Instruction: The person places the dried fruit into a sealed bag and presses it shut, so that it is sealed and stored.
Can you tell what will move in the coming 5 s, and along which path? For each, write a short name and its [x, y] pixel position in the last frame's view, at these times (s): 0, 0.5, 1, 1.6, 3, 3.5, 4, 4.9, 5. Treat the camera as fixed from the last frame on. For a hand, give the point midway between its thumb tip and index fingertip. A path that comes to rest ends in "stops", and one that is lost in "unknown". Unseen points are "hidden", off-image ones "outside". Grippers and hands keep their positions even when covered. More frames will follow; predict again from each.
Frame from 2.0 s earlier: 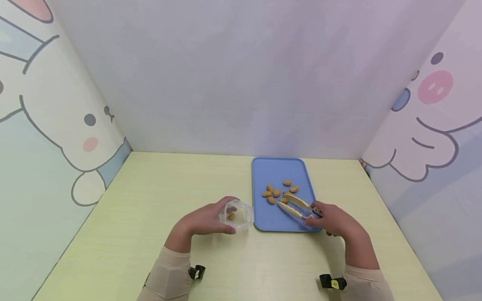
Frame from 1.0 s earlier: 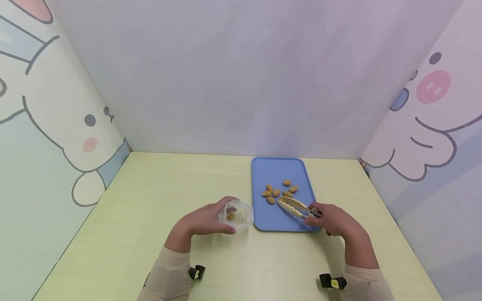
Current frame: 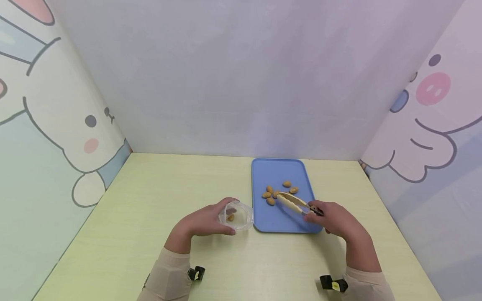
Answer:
cream-tipped metal tongs: [300, 205] [297, 200] [294, 200] [284, 205] [264, 219] [272, 213] [292, 202] [311, 204] [313, 204]
brown almond: [281, 196] [274, 190] [270, 189] [259, 194] [235, 220] stops
right hand: [307, 217] [308, 216] [305, 217] [290, 216] [276, 234] [279, 227] [298, 210] [322, 214] [323, 214]

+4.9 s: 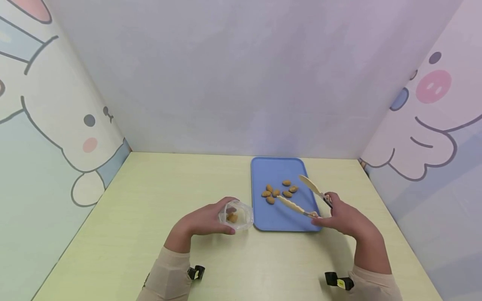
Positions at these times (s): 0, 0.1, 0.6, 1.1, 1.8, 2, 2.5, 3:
right hand: [322, 212] [323, 213] [324, 220] [322, 223] [317, 222] stops

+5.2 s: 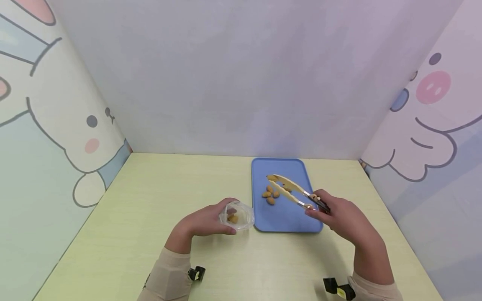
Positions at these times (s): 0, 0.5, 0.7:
brown almond: [273, 178] [264, 182] [261, 184]

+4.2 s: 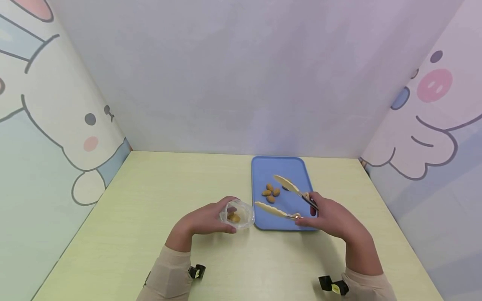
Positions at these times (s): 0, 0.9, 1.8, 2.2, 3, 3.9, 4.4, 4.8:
brown almond: [270, 199] [270, 199] [270, 199] [270, 199] [272, 199] [271, 194] [271, 188] [270, 186]

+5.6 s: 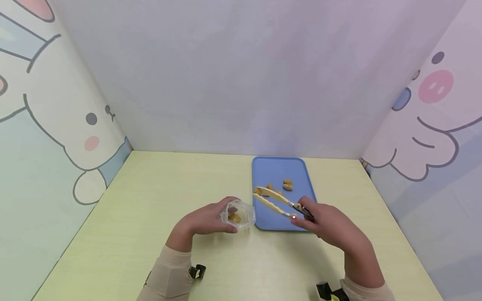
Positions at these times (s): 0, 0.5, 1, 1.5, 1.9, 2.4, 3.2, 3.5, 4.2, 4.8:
cream-tipped metal tongs: [285, 207] [276, 214] [268, 219] [264, 221] [269, 220] [279, 210] [296, 201] [298, 204] stops
brown almond: [258, 191] [247, 200] [238, 207] [234, 212] [240, 219] stops
right hand: [301, 223] [290, 229] [281, 234] [279, 237] [283, 234] [294, 226] [310, 216] stops

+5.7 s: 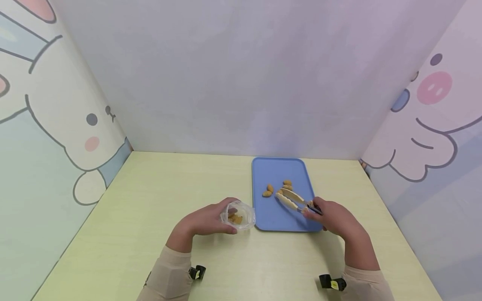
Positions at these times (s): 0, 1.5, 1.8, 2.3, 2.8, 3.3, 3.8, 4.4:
cream-tipped metal tongs: [299, 202] [298, 197] [295, 197] [288, 202] [279, 209] [270, 217] [264, 220] [273, 214]
brown almond: [279, 192] [274, 183] [271, 183] [261, 187] [250, 196] [241, 205] [237, 214] hidden
right hand: [312, 218] [311, 213] [309, 214] [304, 219] [295, 226] [286, 232] [280, 236] [287, 229]

